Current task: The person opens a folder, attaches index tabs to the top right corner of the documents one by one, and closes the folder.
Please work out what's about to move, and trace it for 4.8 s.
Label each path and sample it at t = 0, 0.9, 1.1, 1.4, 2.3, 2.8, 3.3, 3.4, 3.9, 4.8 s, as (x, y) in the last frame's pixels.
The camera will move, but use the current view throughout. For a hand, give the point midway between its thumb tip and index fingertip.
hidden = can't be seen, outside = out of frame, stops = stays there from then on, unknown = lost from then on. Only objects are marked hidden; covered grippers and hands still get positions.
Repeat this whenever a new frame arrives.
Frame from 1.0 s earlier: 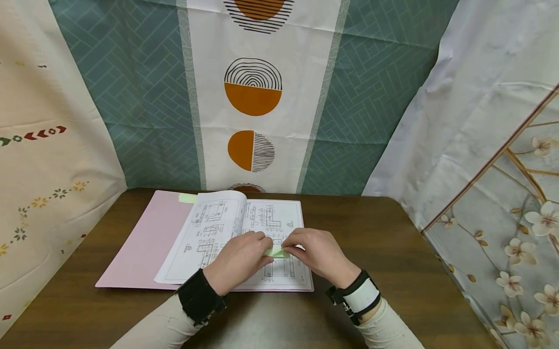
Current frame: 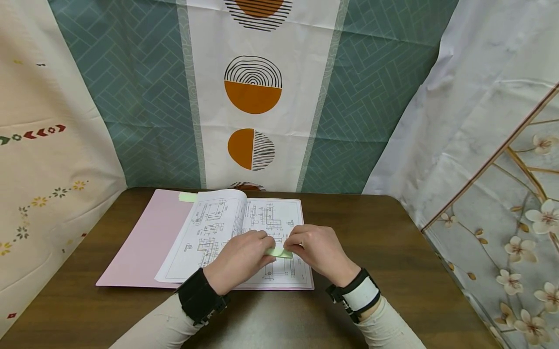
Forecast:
green sticky tab pad: (279, 253) (280, 259) (279, 259) (276, 260) (269, 282) (272, 296) (273, 299) stops
single green index tab: (279, 249) (280, 254) (278, 253) (278, 248) (286, 240) (288, 241) (288, 240) (288, 240) (290, 238) (298, 222)
left hand: (270, 257) (272, 262) (272, 263) (268, 263) (260, 286) (265, 300) (265, 304) (264, 304) (268, 296) (265, 277)
right hand: (284, 250) (281, 253) (281, 251) (283, 246) (292, 242) (292, 242) (293, 242) (293, 242) (294, 239) (302, 223)

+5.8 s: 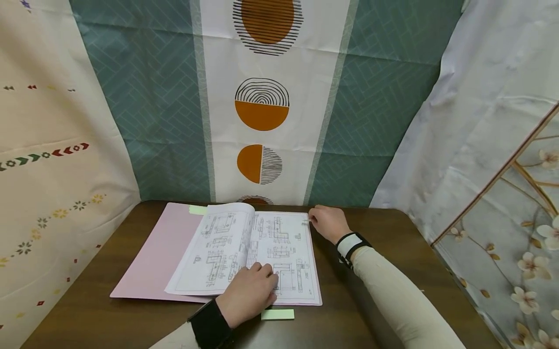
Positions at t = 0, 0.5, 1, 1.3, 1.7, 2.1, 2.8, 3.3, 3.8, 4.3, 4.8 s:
left hand: (272, 292) (273, 291) (274, 291) (274, 291) (273, 290) (274, 291) (273, 291) (282, 260) (294, 238) (299, 230) (305, 232)

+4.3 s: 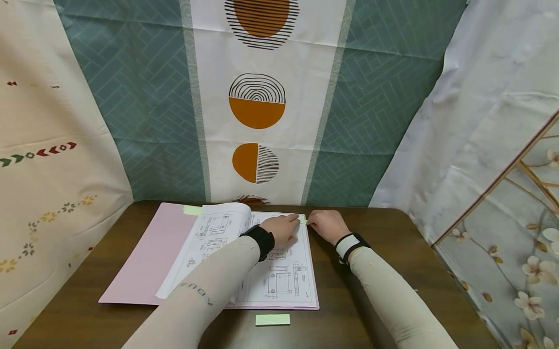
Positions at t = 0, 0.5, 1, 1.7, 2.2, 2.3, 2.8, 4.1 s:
left hand: (296, 231) (302, 233) (298, 230) (298, 230) (297, 227) (296, 227) (285, 230) (249, 248)
right hand: (306, 224) (306, 225) (306, 225) (306, 225) (307, 225) (306, 225) (307, 229) (303, 268)

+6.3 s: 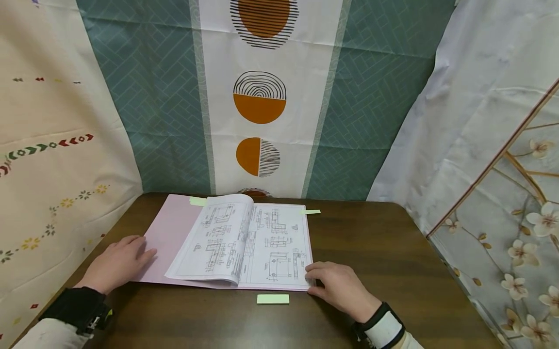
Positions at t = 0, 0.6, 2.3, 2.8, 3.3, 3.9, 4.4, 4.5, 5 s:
pink folder with documents: (227, 241) (228, 241) hidden hidden (244, 234) (259, 240) (268, 236) (269, 236) (274, 239)

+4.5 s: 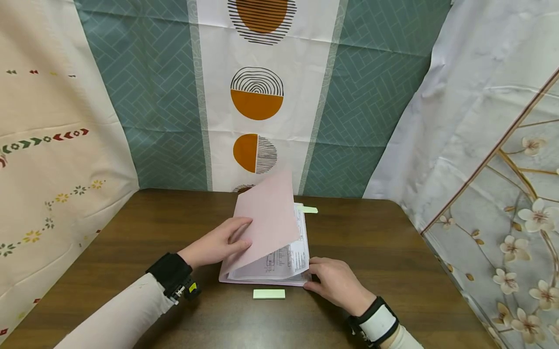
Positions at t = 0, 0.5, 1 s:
left hand: (248, 233) (258, 245) (259, 252)
right hand: (301, 282) (306, 278) (307, 262)

